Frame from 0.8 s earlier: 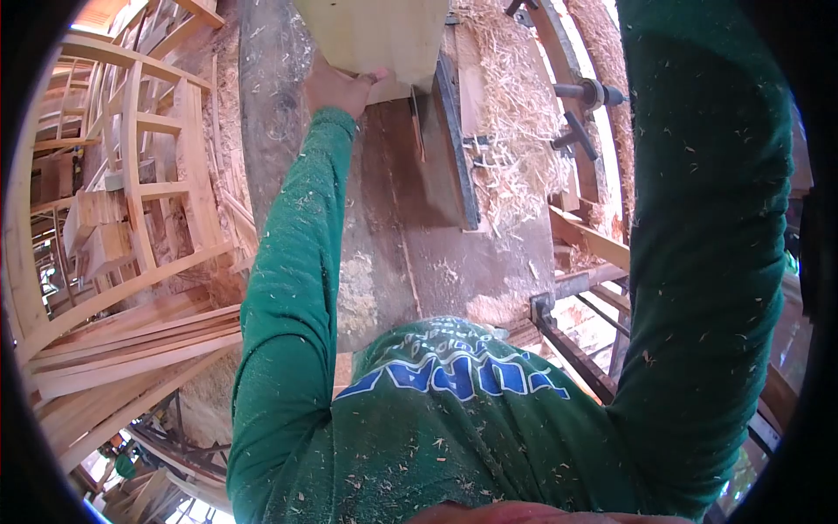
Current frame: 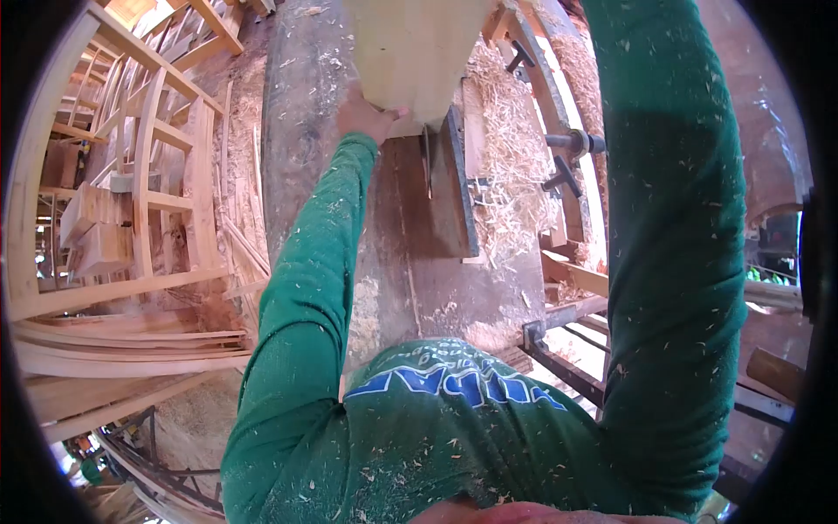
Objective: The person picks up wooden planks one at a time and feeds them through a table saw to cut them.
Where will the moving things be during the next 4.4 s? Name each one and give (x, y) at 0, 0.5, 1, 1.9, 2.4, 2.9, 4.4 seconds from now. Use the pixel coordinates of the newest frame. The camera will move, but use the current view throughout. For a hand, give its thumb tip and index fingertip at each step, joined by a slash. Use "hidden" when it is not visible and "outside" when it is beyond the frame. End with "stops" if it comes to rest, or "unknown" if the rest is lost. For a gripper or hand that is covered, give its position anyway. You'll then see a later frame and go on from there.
curved wooden plank with slotted ends: hidden (498, 20) (597, 384) (226, 338) (221, 392) (260, 461) (413, 139)

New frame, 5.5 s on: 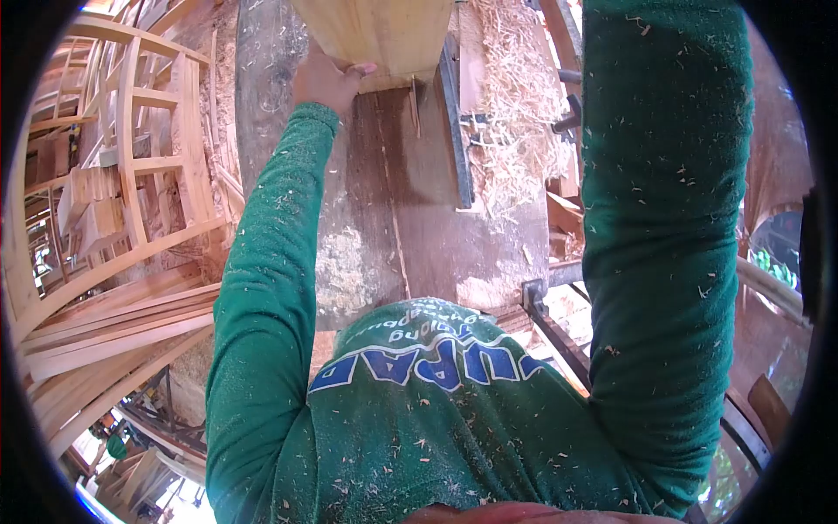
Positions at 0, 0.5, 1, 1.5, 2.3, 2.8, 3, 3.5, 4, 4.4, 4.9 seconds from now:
curved wooden plank with slotted ends: (377, 26) (376, 9) outside outside (541, 318) outside (370, 514) (388, 497) (402, 476) (408, 471) (401, 467)
left hand: (369, 69)/(323, 39) (369, 54)/(338, 37) (368, 45)/(327, 30) (368, 47)/(321, 22) (396, 323)/(376, 288) (386, 410)/(378, 397) (308, 491)/(296, 478) (392, 513)/(378, 507) (413, 482)/(402, 474) (418, 478)/(407, 472) (405, 472)/(393, 468)

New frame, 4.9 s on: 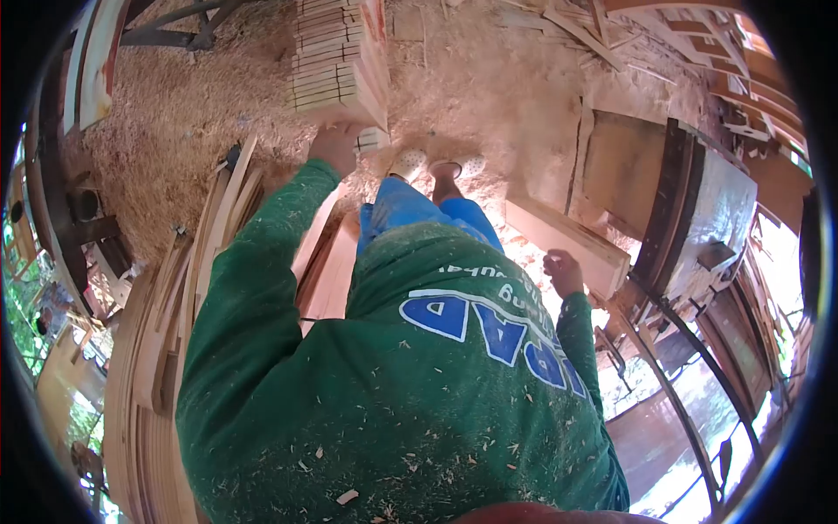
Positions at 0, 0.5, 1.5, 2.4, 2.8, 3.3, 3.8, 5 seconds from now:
curved wooden plank with slotted ends: (563, 244) (563, 244) (572, 246) (583, 194) (599, 137) (642, 206) (673, 183) (675, 187)
left hand: (349, 150)/(361, 123) (346, 147)/(351, 103) (549, 184)/(555, 168) (572, 93)/(558, 95) (649, 85)/(656, 103) (703, 193)/(698, 204) (733, 236)/(731, 231) (739, 219)/(737, 215)
right hand: (546, 257)/(549, 254) (536, 264)/(541, 260) (611, 285)/(626, 277) (669, 227)/(665, 215) (704, 286)/(708, 278) (666, 337)/(665, 339) (695, 282)/(695, 290) (708, 281)/(703, 285)

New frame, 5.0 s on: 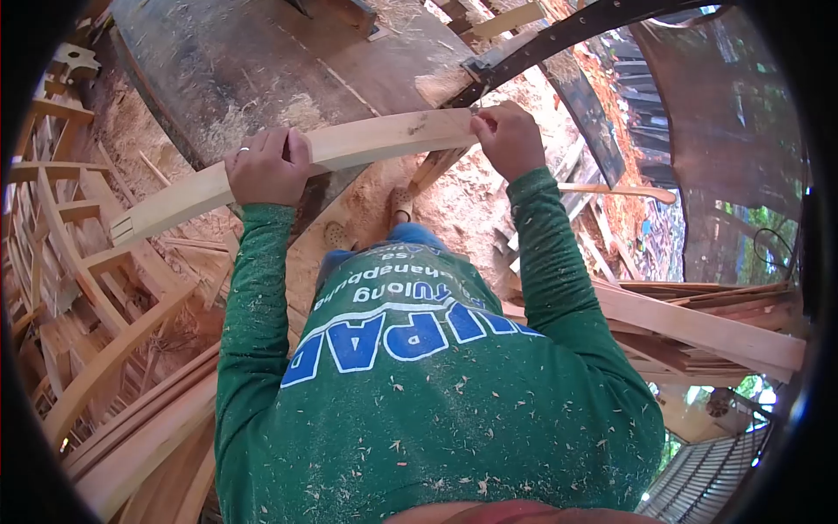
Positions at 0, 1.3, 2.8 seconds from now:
curved wooden plank with slotted ends: (314, 151) (229, 183) outside
left hand: (294, 133)/(287, 134) (134, 241)/(128, 245) (324, 62)/(289, 49)
right hand: (475, 122)/(482, 119) (296, 175)/(272, 112) unknown

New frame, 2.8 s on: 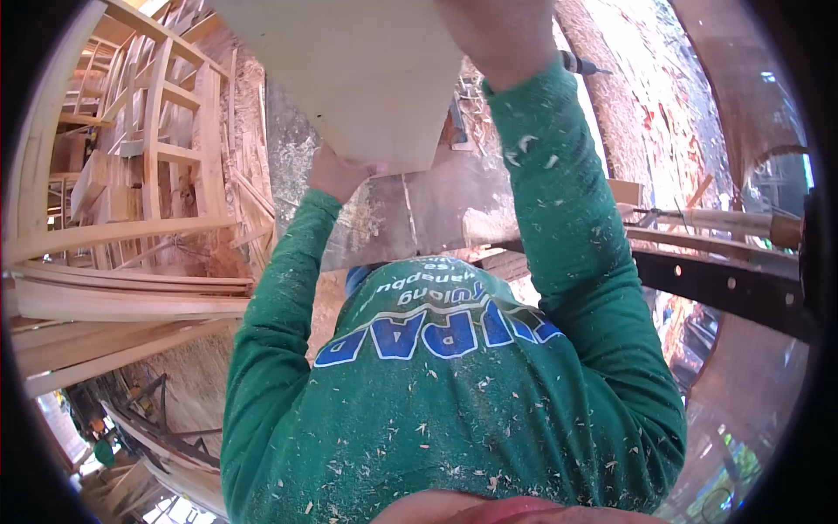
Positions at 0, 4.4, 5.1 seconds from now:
curved wooden plank with slotted ends: (360, 65) outside (485, 51)
left hand: (378, 165)/(358, 135) (385, 27)/(355, 24) (360, 150)/(384, 152)

